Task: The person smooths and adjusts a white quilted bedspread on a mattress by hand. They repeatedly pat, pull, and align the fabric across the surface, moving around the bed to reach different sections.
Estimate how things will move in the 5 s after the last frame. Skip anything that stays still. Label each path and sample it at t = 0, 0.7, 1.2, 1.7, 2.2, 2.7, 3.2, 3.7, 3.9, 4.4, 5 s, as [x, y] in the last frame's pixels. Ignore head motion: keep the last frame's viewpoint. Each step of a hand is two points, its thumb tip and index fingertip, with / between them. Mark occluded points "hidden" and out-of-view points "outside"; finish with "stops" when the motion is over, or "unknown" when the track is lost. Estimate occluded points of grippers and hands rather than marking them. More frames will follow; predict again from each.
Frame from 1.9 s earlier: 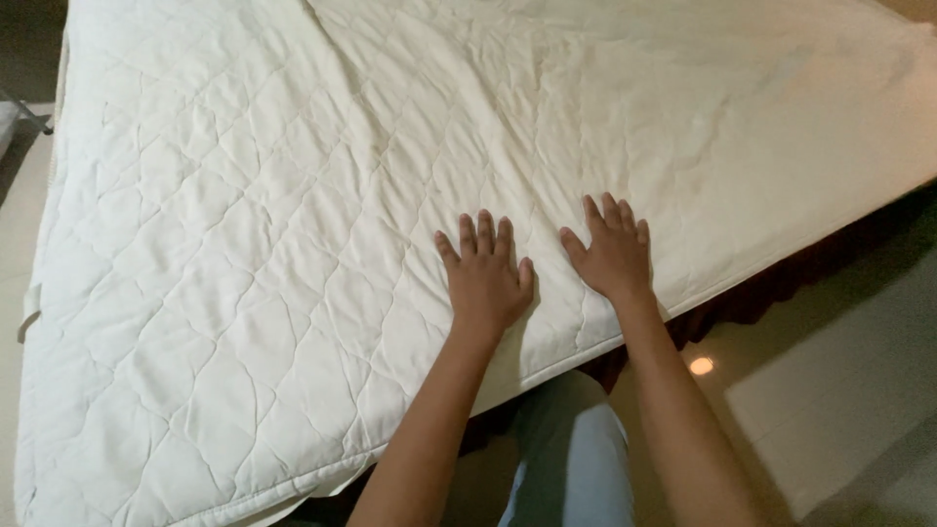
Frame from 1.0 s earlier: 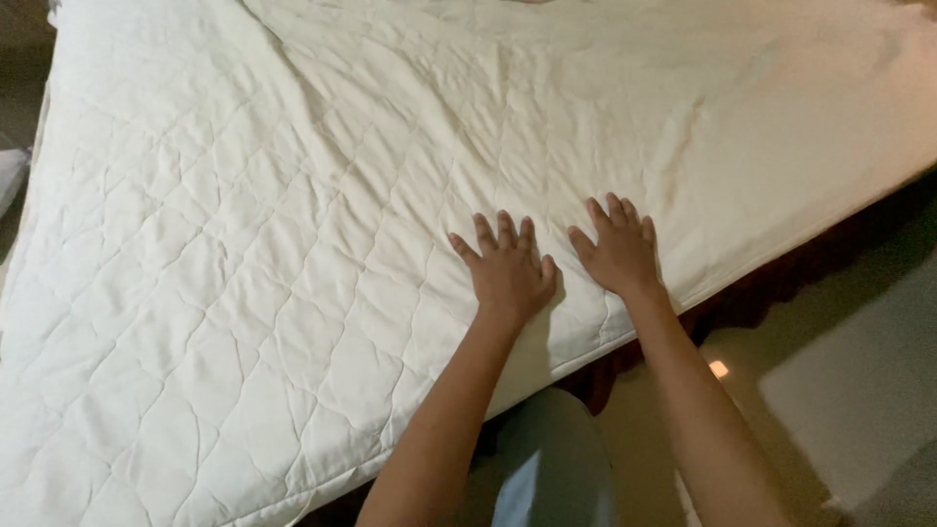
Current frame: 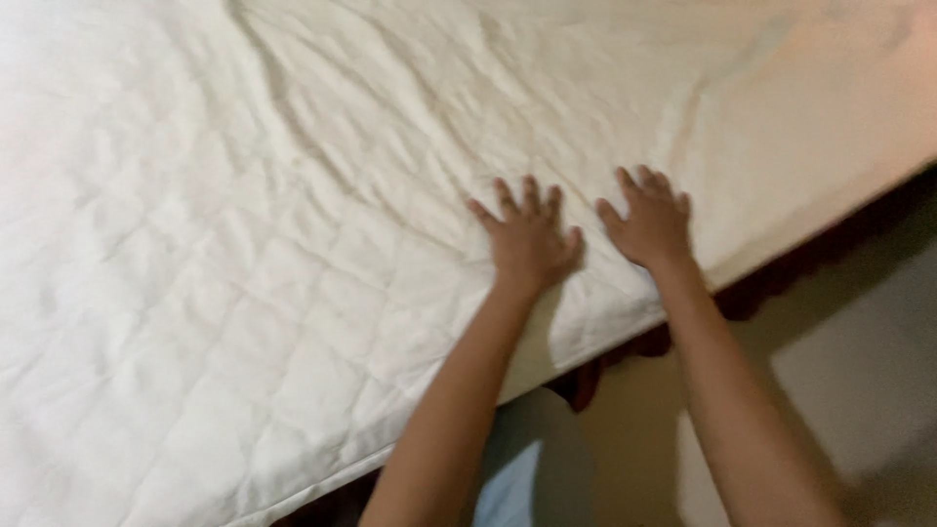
white quilted bedspread: [410, 161] [482, 100] stops
left hand: [577, 233]/[552, 186] [375, 220]/[339, 179] [50, 146]/outside outside outside outside outside outside outside outside outside
right hand: [599, 206]/[623, 170] [416, 197]/[426, 145] [169, 123]/[204, 40] outside outside outside outside outside outside outside outside

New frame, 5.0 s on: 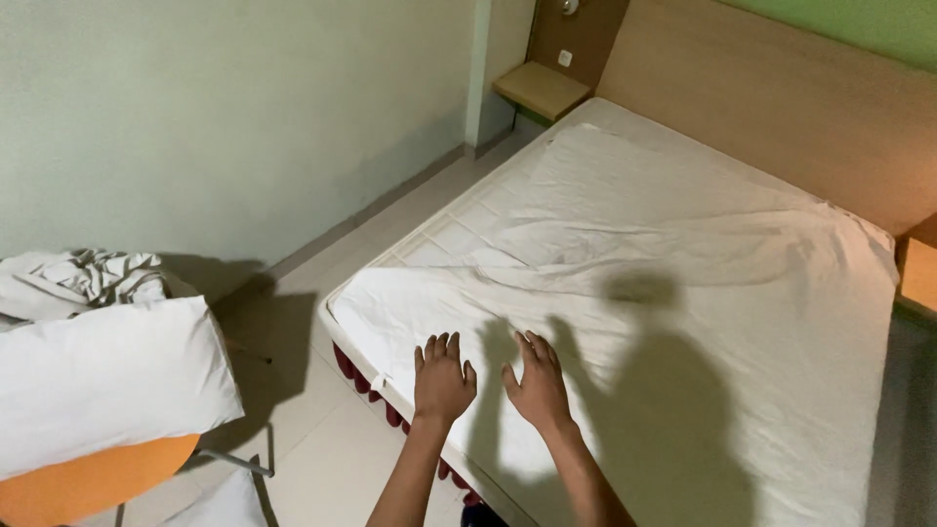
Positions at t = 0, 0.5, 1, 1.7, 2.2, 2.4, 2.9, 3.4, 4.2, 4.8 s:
white quilted bedspread: [651, 307] [651, 307] [651, 307] [651, 307] [651, 307] [651, 307] [463, 364] [473, 360] [494, 363] [516, 372]
left hand: [466, 364]/[451, 333] [404, 292]/[395, 267] [369, 266]/[369, 245] [354, 292]/[355, 272] [378, 348]/[377, 326] [381, 348]/[378, 327] [382, 353]/[379, 333] [386, 355]/[383, 336] [408, 360]/[406, 338] [461, 390]/[467, 366]
right hand: [506, 366]/[519, 332] [442, 287]/[457, 260] [412, 267]/[432, 244] [400, 291]/[420, 274] [405, 347]/[419, 331] [403, 348]/[416, 333] [406, 353]/[421, 339] [407, 356]/[423, 342] [434, 361]/[456, 348] [493, 391]/[511, 385]

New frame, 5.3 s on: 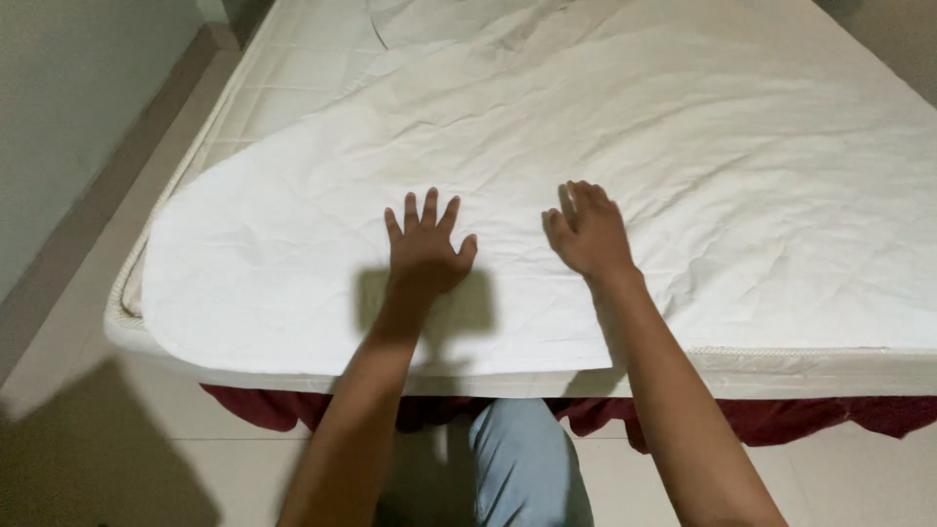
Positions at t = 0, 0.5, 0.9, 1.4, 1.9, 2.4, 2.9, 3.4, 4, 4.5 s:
white quilted bedspread: [564, 154] [582, 157] [587, 168] [592, 173] [564, 147] [560, 150] [567, 150] [569, 152] [639, 22] [639, 22]
left hand: [473, 240]/[454, 199] [487, 233]/[471, 194] [605, 242]/[584, 202] [609, 255]/[594, 212] [403, 232]/[379, 198] [391, 226]/[369, 190] [392, 228]/[373, 193] [393, 230]/[371, 195] [380, 204]/[352, 170] [335, 68]/[315, 33]
right hand: [551, 216]/[570, 188] [605, 227]/[627, 197] [659, 229]/[675, 205] [656, 242]/[679, 213] [478, 232]/[502, 193] [453, 228]/[477, 186] [455, 230]/[479, 189] [464, 226]/[484, 189] [415, 193]/[426, 152] [374, 15]/outside

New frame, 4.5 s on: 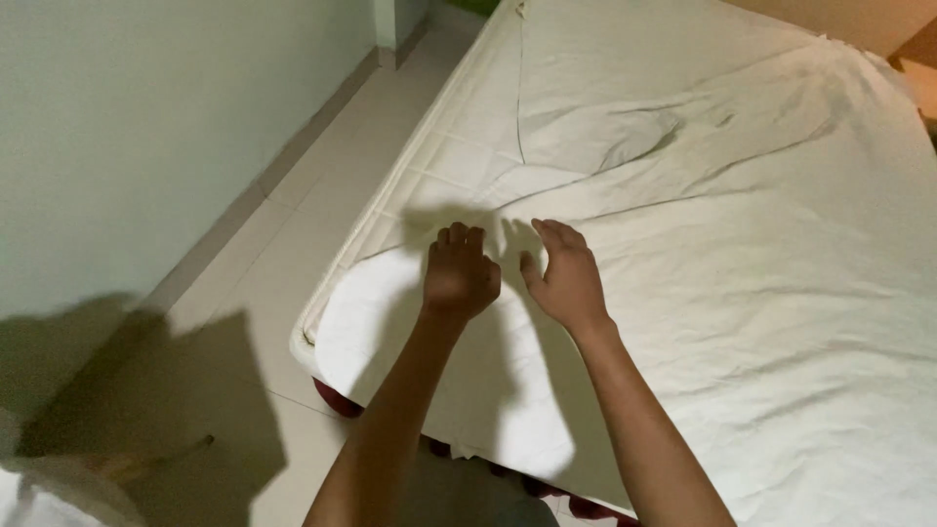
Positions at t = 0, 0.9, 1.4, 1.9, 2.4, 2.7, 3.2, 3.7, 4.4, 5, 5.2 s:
left hand: [485, 264]/[477, 235] [487, 117]/[480, 65] [468, 93]/[473, 45] [500, 62]/[511, 23] [515, 19]/outside [515, 18]/outside [516, 1]/outside outside outside outside outside
right hand: [526, 256]/[536, 221] [556, 82]/[595, 26] [544, 53]/[588, 10] [561, 63]/[614, 22] [556, 48]/[623, 21] [543, 34]/[615, 10] [542, 19]/[615, 1] outside outside outside outside

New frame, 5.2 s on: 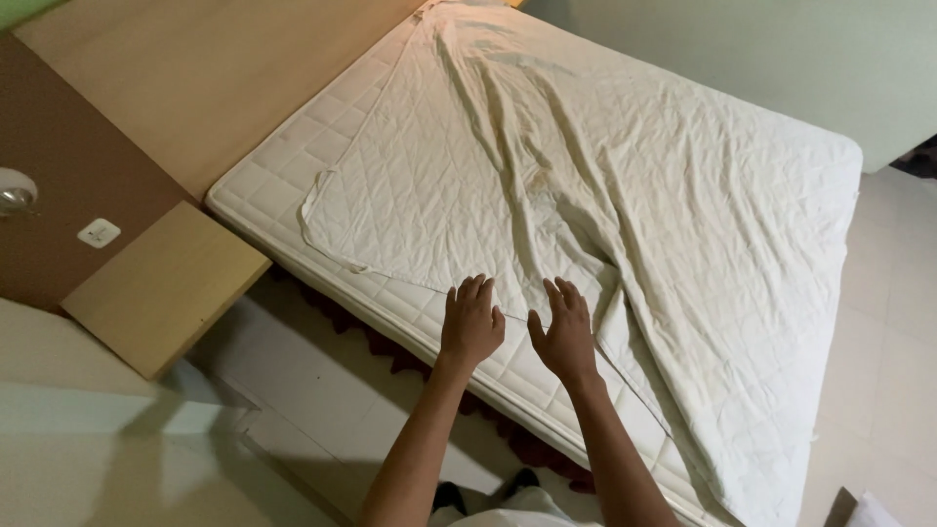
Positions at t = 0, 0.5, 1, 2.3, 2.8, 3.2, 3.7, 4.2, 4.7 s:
white quilted bedspread: [600, 220] [600, 220] [600, 220] [600, 220] [600, 220] [600, 220] [600, 220] [600, 220] [460, 177]
left hand: [495, 309]/[489, 280] [445, 279]/[439, 251] [410, 256]/[413, 230] [371, 233]/[377, 208] [355, 227]/[362, 204] [365, 227]/[369, 206] [390, 228]/[391, 210] [426, 195]/[424, 176] [425, 193]/[425, 173]
right hand: [532, 314]/[548, 281] [476, 280]/[491, 248] [439, 265]/[461, 238] [400, 246]/[424, 223] [382, 236]/[404, 214] [391, 232]/[408, 211] [426, 243]/[441, 227] [453, 203]/[467, 190] [449, 202]/[463, 193]

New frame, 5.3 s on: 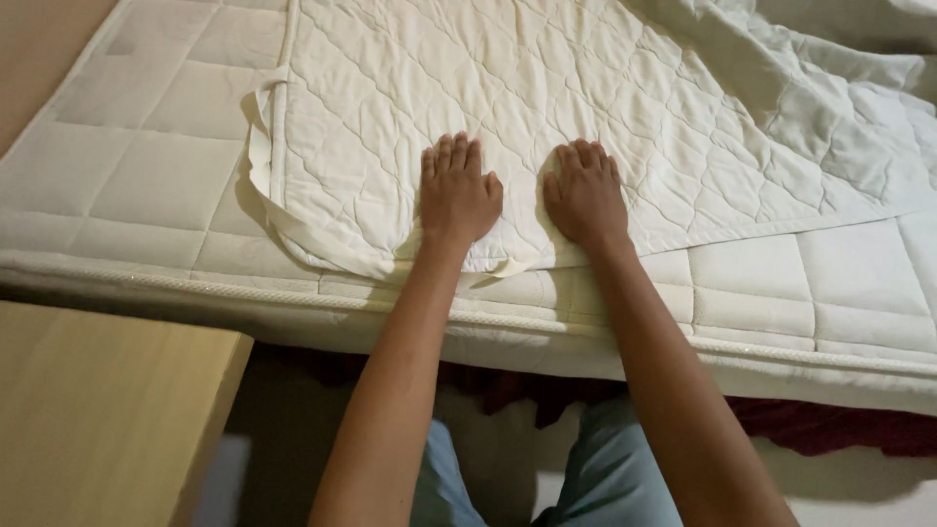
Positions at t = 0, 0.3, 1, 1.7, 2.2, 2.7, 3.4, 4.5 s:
white quilted bedspread: [556, 110] [574, 113] [624, 107] [621, 100] [668, 101] [631, 89] [634, 66] [625, 73]
left hand: [492, 175]/[472, 138] [524, 174]/[501, 138] [629, 179]/[612, 133] [629, 170]/[604, 127] [625, 169]/[608, 123] [671, 145]/[641, 99] [663, 147]/[646, 103] [649, 136]/[626, 91]
right hand: [550, 177]/[565, 147] [588, 170]/[605, 137] [660, 170]/[695, 134] [669, 164]/[683, 125] [664, 166]/[684, 125] [707, 137]/[729, 97] [688, 146]/[711, 108] [696, 130]/[724, 92]

